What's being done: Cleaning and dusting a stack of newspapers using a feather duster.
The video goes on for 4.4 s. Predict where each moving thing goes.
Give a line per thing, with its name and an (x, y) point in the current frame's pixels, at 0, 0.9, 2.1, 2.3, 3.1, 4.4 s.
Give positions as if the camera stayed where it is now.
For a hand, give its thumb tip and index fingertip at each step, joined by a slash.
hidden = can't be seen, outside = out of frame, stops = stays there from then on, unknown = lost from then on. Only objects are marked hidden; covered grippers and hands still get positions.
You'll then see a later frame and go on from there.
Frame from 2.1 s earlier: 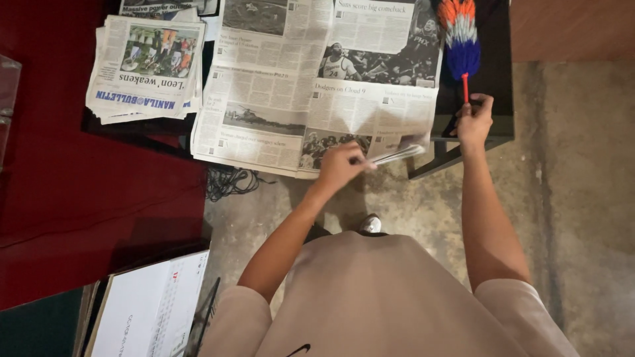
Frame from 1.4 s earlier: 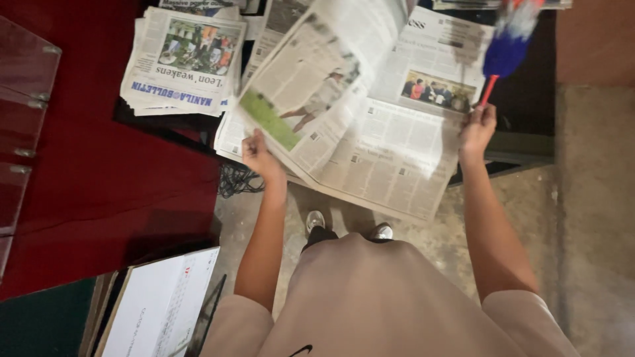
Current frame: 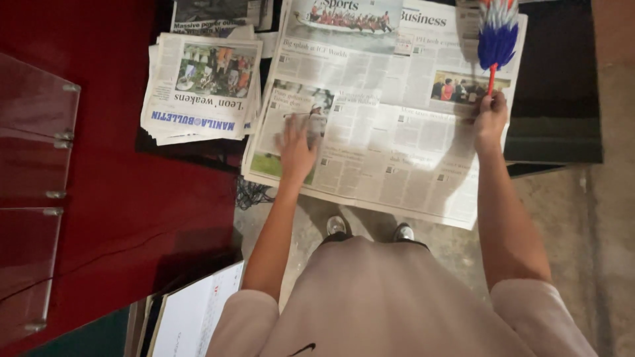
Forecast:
multicolored feather duster: (498, 26) (353, 81) (338, 144) (269, 135) (280, 82) (469, 123)
left hand: (322, 140)/(310, 121) (306, 155)/(305, 148) (304, 216)/(302, 217) (293, 210)/(295, 213) (306, 160)/(304, 157) (387, 146)/(385, 120)
right hand: (490, 96)/(486, 92) (443, 119)/(442, 101) (441, 112)/(442, 92) (441, 112)/(442, 93) (442, 123)/(449, 95) (476, 203)/(477, 202)

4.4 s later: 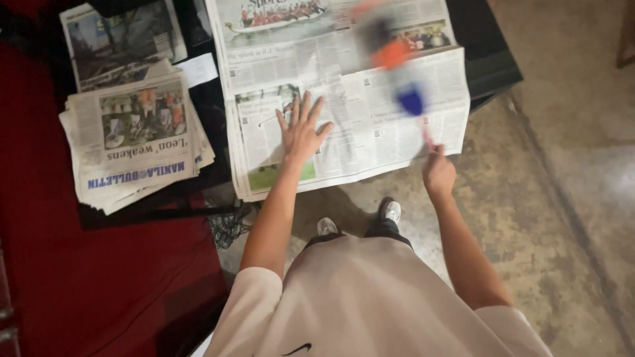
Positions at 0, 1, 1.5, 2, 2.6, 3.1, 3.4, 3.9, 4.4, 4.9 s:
multicolored feather duster: (402, 79) (439, 103) outside outside outside outside outside outside outside (290, 39)
open broadsheet newspaper: (342, 79) (342, 79) (342, 79) (340, 65) (340, 60) (343, 66) (347, 81) (333, 91) (347, 89) (347, 89)
left hand: (333, 125)/(323, 100) (332, 124)/(322, 101) (393, 162)/(403, 137) (400, 149)/(400, 146) (378, 122)/(375, 119) (377, 124)/(369, 123) (311, 128)/(297, 130) (258, 175)/(258, 181) (278, 154)/(272, 153) (333, 106)/(335, 107)
right hand: (432, 152)/(433, 152) (470, 166)/(472, 173) (492, 64)/(487, 71) (483, 44)/(477, 53) (486, 42)/(476, 52) (489, 41)/(479, 53) (499, 27)/(487, 41) (454, 49)/(451, 61) (425, 73)/(420, 72) (365, 112)/(362, 110)

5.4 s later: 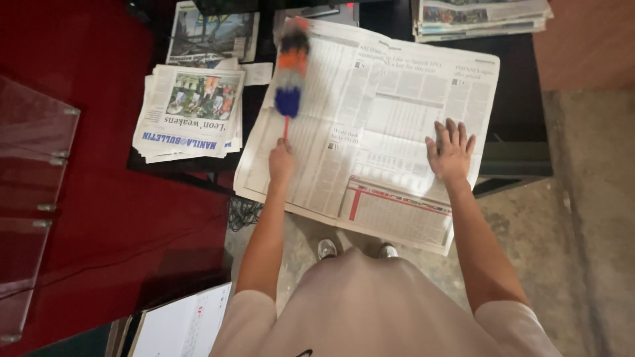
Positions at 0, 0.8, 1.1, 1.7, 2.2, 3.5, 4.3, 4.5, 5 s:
multicolored feather duster: (290, 86) (262, 159) (341, 181) (328, 104) (407, 94) (475, 174) (511, 95) (511, 79) (518, 52)
open broadsheet newspaper: (363, 131) (363, 131) (363, 131) (363, 131) (363, 131) (363, 131) (355, 112) (354, 112) (356, 117)
left hand: (291, 146)/(290, 143) (279, 220)/(284, 218) (304, 230)/(301, 228) (333, 173)/(339, 174) (315, 133)/(308, 126) (304, 142)/(297, 120) (393, 219)/(407, 206) (401, 201)/(404, 198) (371, 179)/(364, 181)
right hand: (427, 138)/(436, 123) (436, 134)/(445, 116) (433, 131)/(441, 114) (397, 150)/(390, 153) (398, 152)/(396, 152) (447, 226)/(441, 231) (490, 158)/(477, 166) (496, 143)/(483, 155) (498, 122)/(485, 133)

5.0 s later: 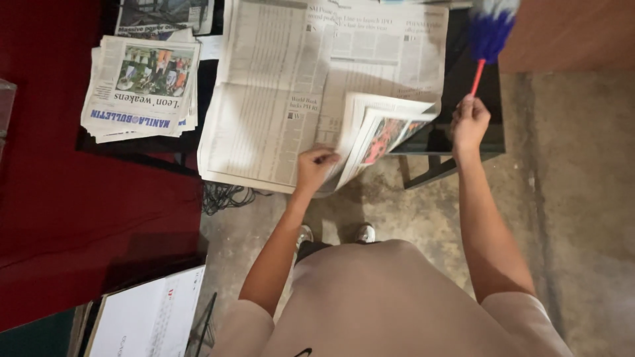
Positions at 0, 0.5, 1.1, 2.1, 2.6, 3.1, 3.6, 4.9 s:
multicolored feather duster: (493, 18) (417, 30) (410, 16) (343, 83) (326, 89) (314, 89) (313, 126) (266, 74)
open broadsheet newspaper: (325, 91) (315, 101) (316, 95) (330, 86) stops
left hand: (342, 157)/(336, 159) (231, 162)/(228, 161) (220, 160)/(216, 160) (296, 122)/(298, 117) (277, 129)/(279, 125) (285, 141)/(285, 137) (274, 175)/(272, 167) (277, 138)/(291, 141)
right hand: (472, 95)/(459, 107) (425, 98)/(412, 106) (414, 89)/(401, 102) (389, 121)/(398, 102) (393, 118)/(404, 99) (386, 114)/(397, 86) (379, 110)/(384, 88) (342, 128)/(342, 118)

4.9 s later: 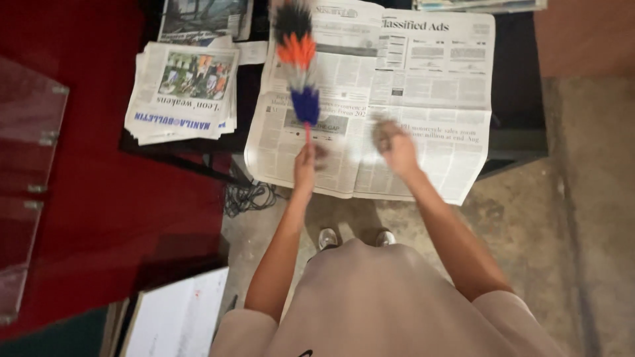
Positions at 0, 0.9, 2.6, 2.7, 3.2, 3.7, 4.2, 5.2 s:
multicolored feather duster: (302, 84) (478, 83) (548, 66) (542, 55) (511, 51) (497, 52) (537, 50) (490, 38)
open broadsheet newspaper: (369, 103) (369, 103) (369, 103) (369, 103) (362, 106) (356, 105) (360, 114) (353, 110)
left hand: (310, 146)/(322, 149) (342, 124)/(342, 104) (371, 166)/(376, 146) (401, 216)/(414, 190) (404, 192)/(404, 187) (381, 165)/(376, 162) (274, 146)/(272, 150) (244, 157)/(226, 157)
right hand: (374, 137)/(374, 128) (451, 158)/(450, 160) (515, 141)/(501, 148) (516, 132)/(499, 143) (507, 124)/(493, 137) (501, 124)/(489, 136) (520, 125)/(505, 132) (458, 101)/(451, 104)

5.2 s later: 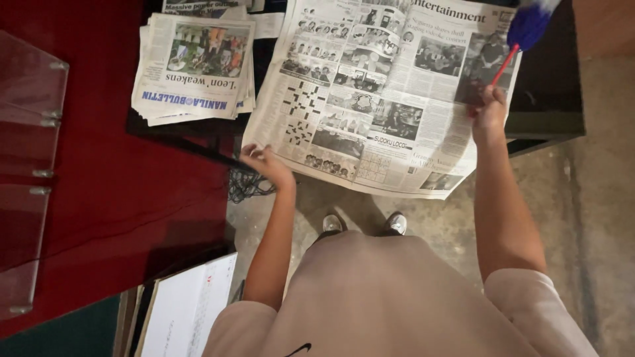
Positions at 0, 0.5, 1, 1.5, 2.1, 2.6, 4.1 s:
multicolored feather duster: (534, 15) (422, 43) (408, 85) (399, 95) (289, 126) (274, 120) (421, 27)
open broadsheet newspaper: (377, 94) (403, 92) stops
left hand: (269, 142)/(251, 142) (398, 123)/(399, 128) (352, 139)/(353, 142) (338, 145)/(341, 146) (301, 192)/(306, 193) (288, 188)/(291, 193) (402, 113)/(402, 109)
right hand: (492, 84)/(485, 87) (382, 136)/(387, 136) (454, 116)/(455, 94) (467, 105)/(468, 85) (463, 98)/(463, 78) (466, 96)/(467, 76) (401, 121)/(401, 106)

